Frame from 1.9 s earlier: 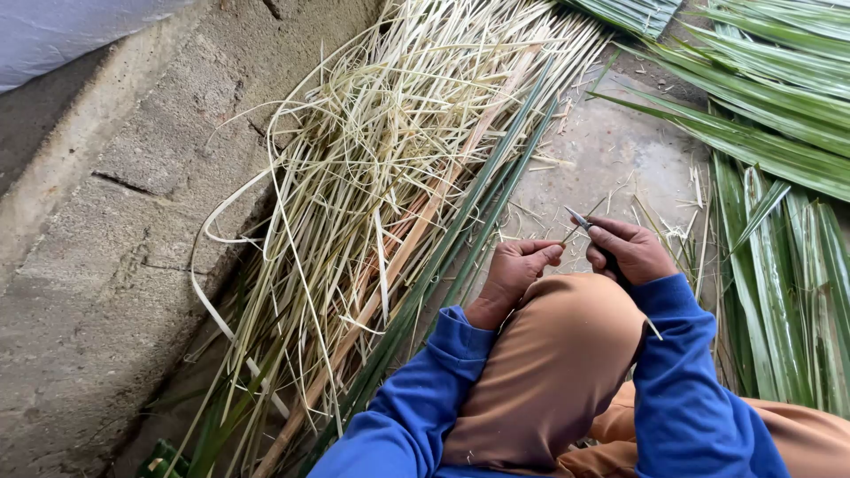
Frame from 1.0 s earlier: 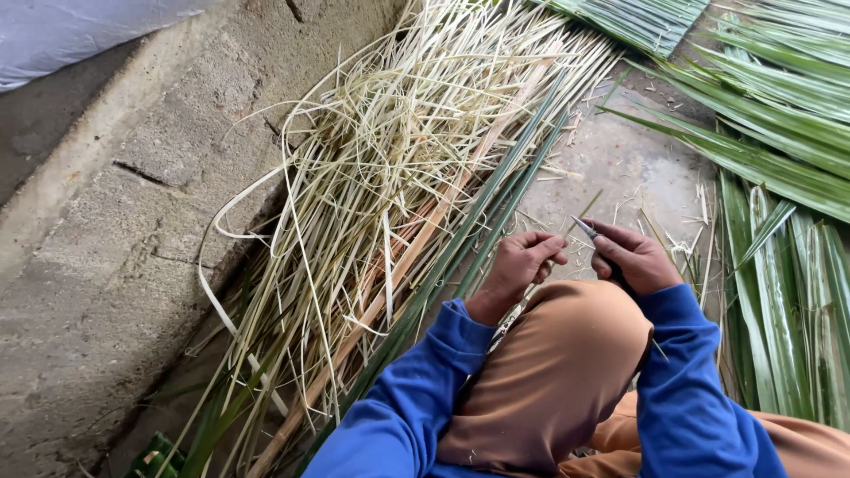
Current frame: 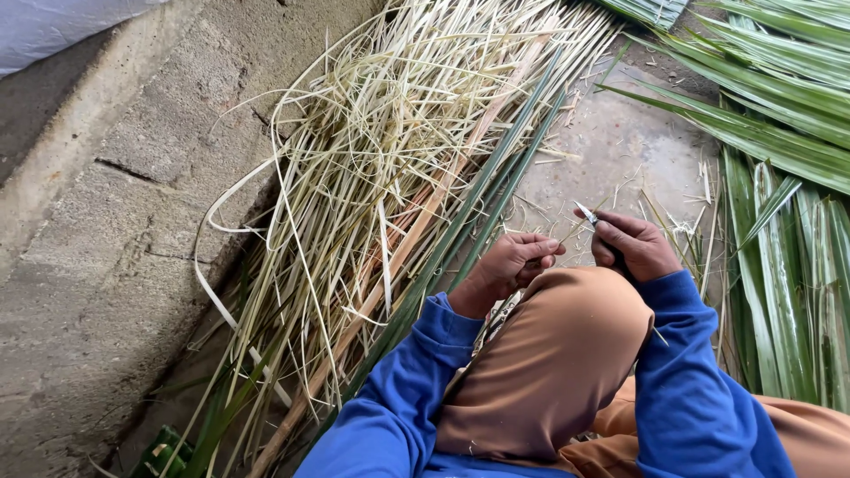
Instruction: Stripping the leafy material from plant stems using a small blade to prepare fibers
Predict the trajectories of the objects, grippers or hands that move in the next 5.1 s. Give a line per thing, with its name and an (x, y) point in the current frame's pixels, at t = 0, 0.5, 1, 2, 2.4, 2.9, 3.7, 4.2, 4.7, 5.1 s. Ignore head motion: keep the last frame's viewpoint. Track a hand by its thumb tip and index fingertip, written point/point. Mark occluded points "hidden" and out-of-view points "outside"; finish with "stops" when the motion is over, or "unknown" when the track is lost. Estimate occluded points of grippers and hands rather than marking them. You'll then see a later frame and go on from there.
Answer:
small knife with black handle: (602, 230) (609, 225) (596, 230) (607, 234) (608, 247) (660, 261) (655, 222) (614, 234) (610, 237) (603, 240)
long thin green plant stem: (556, 247) (527, 275) (568, 231) (555, 242) (557, 233) (544, 256) (565, 249) (581, 245) (580, 246) (572, 253)
left hand: (553, 241)/(559, 249) (532, 252)/(534, 256) (572, 229)/(574, 226) (555, 228)/(562, 227) (594, 190)/(607, 186) (574, 230)/(584, 224) (604, 231)/(602, 225) (610, 236)/(610, 224) (602, 240)/(606, 227) (594, 243)/(603, 232)
right hand: (606, 223)/(594, 209) (612, 220)/(601, 204) (599, 226)/(594, 209) (614, 230)/(613, 216) (619, 250)/(623, 239) (632, 260)/(641, 270) (634, 225)/(637, 232) (625, 247)/(622, 250) (621, 249)/(619, 256) (618, 251)/(618, 257)

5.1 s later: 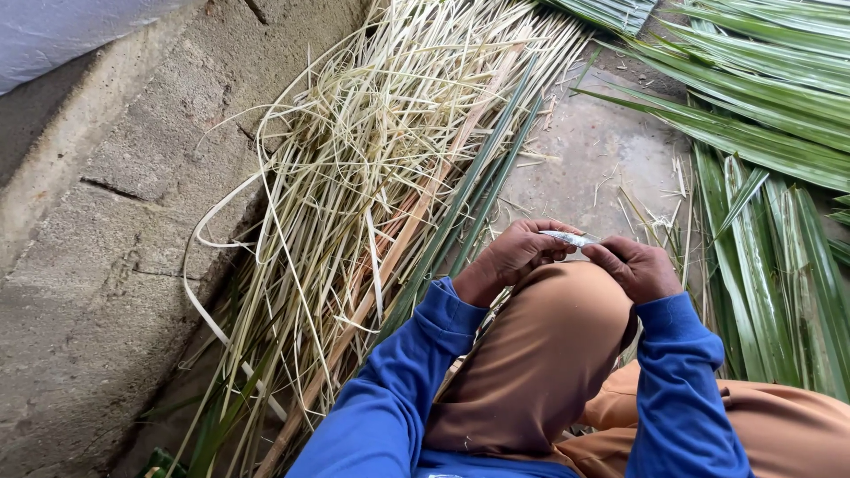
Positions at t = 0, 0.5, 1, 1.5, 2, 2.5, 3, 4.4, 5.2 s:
small knife with black handle: (576, 240) (602, 230) (588, 231) (590, 225) (577, 230) (574, 235) (574, 237) (611, 217) (578, 220)
long thin green plant stem: (547, 255) (509, 275) (536, 249) (536, 253) (545, 249) (541, 255) (539, 256) (559, 229) (557, 225)
left hand: (567, 243)/(575, 232) (521, 220)/(523, 218) (542, 228)/(545, 228) (549, 229)/(553, 227) (562, 233)/(565, 226) (560, 239)/(567, 230) (560, 236)/(566, 232) (561, 232)/(558, 217) (556, 221)/(562, 217)
right hand: (591, 250)/(593, 256) (604, 240)/(602, 249) (563, 238)/(570, 232) (578, 242)/(581, 234) (570, 254)/(578, 238) (575, 253)/(574, 242) (577, 255)/(577, 242) (579, 226)/(580, 220) (581, 234)/(591, 233)

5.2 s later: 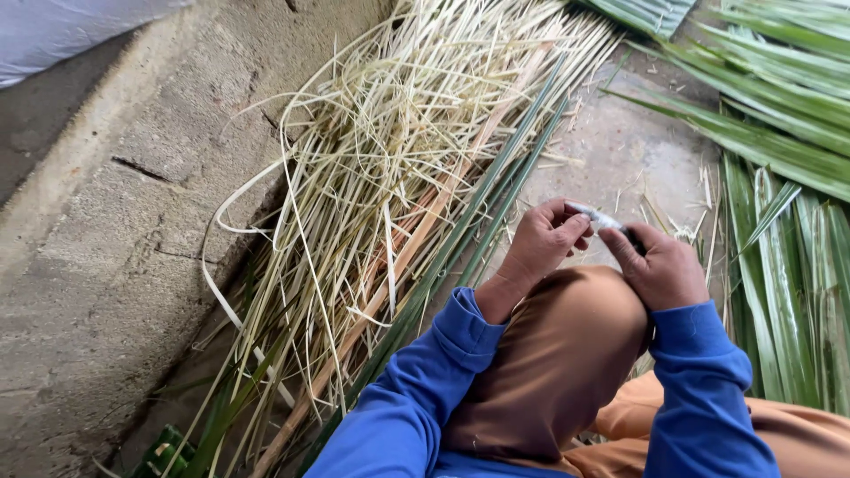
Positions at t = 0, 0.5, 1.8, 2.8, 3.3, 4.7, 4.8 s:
small knife with black handle: (606, 222) (605, 222) (607, 229) (606, 230) (729, 219) (608, 228) (610, 229)
long thin green plant stem: (584, 226) (585, 226) (581, 231) (585, 233) (572, 237) (598, 218) (600, 218)
right hand: (608, 237)/(617, 237) (607, 237)/(616, 234) (610, 244)/(617, 247) (607, 243)/(616, 251) (720, 221)/(702, 244) (623, 241)/(603, 215) (626, 241)/(605, 215)

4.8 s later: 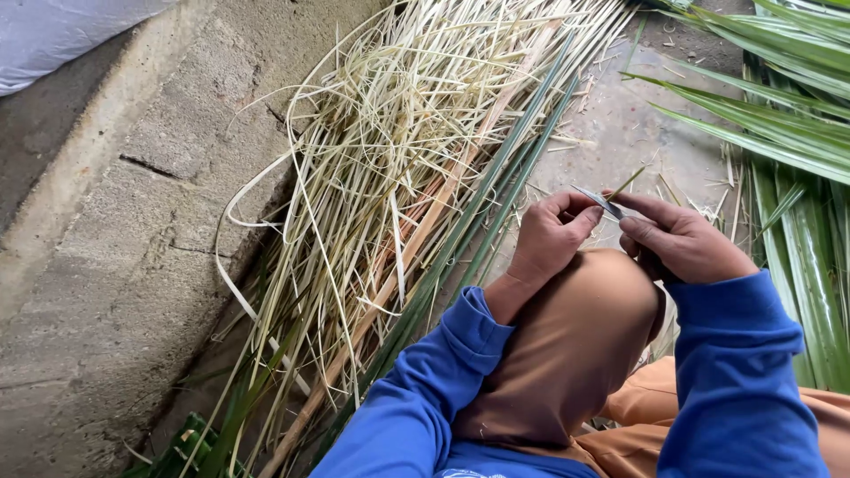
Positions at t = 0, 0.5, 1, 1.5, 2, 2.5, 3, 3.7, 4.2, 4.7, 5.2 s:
small knife with black handle: (615, 212) (619, 214) (621, 214) (620, 216) (620, 218) (655, 221) hidden hidden hidden hidden hidden
long thin green plant stem: (604, 202) (606, 204) (611, 208) (610, 210) (606, 208) (570, 211) (550, 237) (655, 211) (642, 221) (638, 210) (645, 196)
left hand: (596, 214)/(596, 212) (599, 216)/(601, 209) (600, 216)/(607, 209) (601, 219)/(606, 211) (599, 215)/(602, 210) (584, 211)/(586, 193) (567, 207)/(572, 202) (687, 177)/(704, 165) (664, 196)/(684, 180) (652, 188)/(664, 174) (645, 163)/(657, 165)
right hand: (631, 224)/(610, 198) (634, 223)/(615, 202) (636, 223)/(621, 206) (633, 225)/(618, 207) (635, 226)/(614, 203) (660, 212)/(643, 208) (618, 252)/(621, 247) (735, 158)/(699, 154) (713, 176)/(718, 166) (704, 170)/(709, 168) (691, 164)/(701, 160)

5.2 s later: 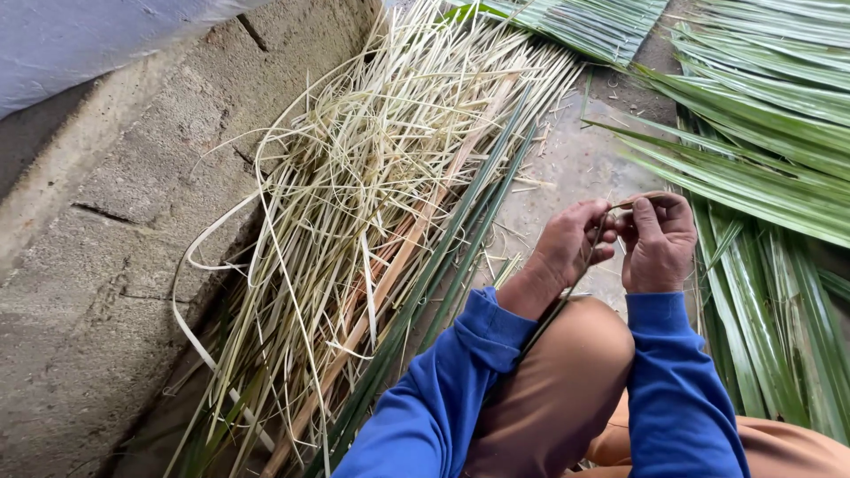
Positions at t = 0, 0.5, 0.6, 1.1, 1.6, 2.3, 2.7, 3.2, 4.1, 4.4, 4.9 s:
long thin green plant stem: (599, 232) (581, 226) (582, 225) (577, 239) (588, 230) (587, 225) (581, 230) (580, 231) (570, 244) (587, 235) (579, 234)
left hand: (597, 202)/(607, 204) (569, 180)/(570, 214) (566, 183)/(571, 214) (553, 188)/(557, 212) (591, 167)/(619, 214) (581, 171)/(580, 195) (587, 155)/(602, 193) (578, 171)/(575, 199) (553, 165)/(561, 188) (610, 170)/(599, 205) (576, 178)/(572, 196)
right hand: (635, 204)/(643, 200) (620, 206)/(627, 201) (623, 203)/(627, 201) (634, 205)/(644, 204) (602, 220)/(614, 216) (597, 223)/(607, 219) (590, 232)/(601, 227) (591, 235)/(601, 228) (577, 246)/(592, 239) (595, 241)/(608, 233) (587, 242)/(600, 235)

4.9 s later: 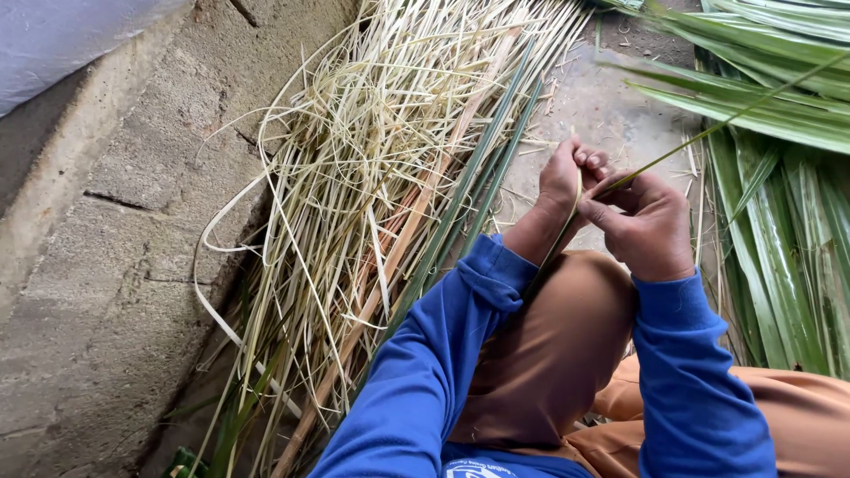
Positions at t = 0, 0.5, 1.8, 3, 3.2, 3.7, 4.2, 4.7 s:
left hand: (578, 139)/(573, 159) (614, 125)/(607, 158) (592, 133)/(591, 162) (591, 141)/(586, 169) (576, 141)/(575, 167) (613, 134)/(613, 177) (561, 142)/(564, 165) (559, 149)/(565, 170)
right hand: (586, 207)/(600, 199) (591, 212)/(600, 204) (598, 202)/(607, 195) (598, 208)/(606, 202) (591, 214)/(598, 202) (598, 214)/(603, 205) (580, 222)/(590, 213) (649, 192)/(633, 180)

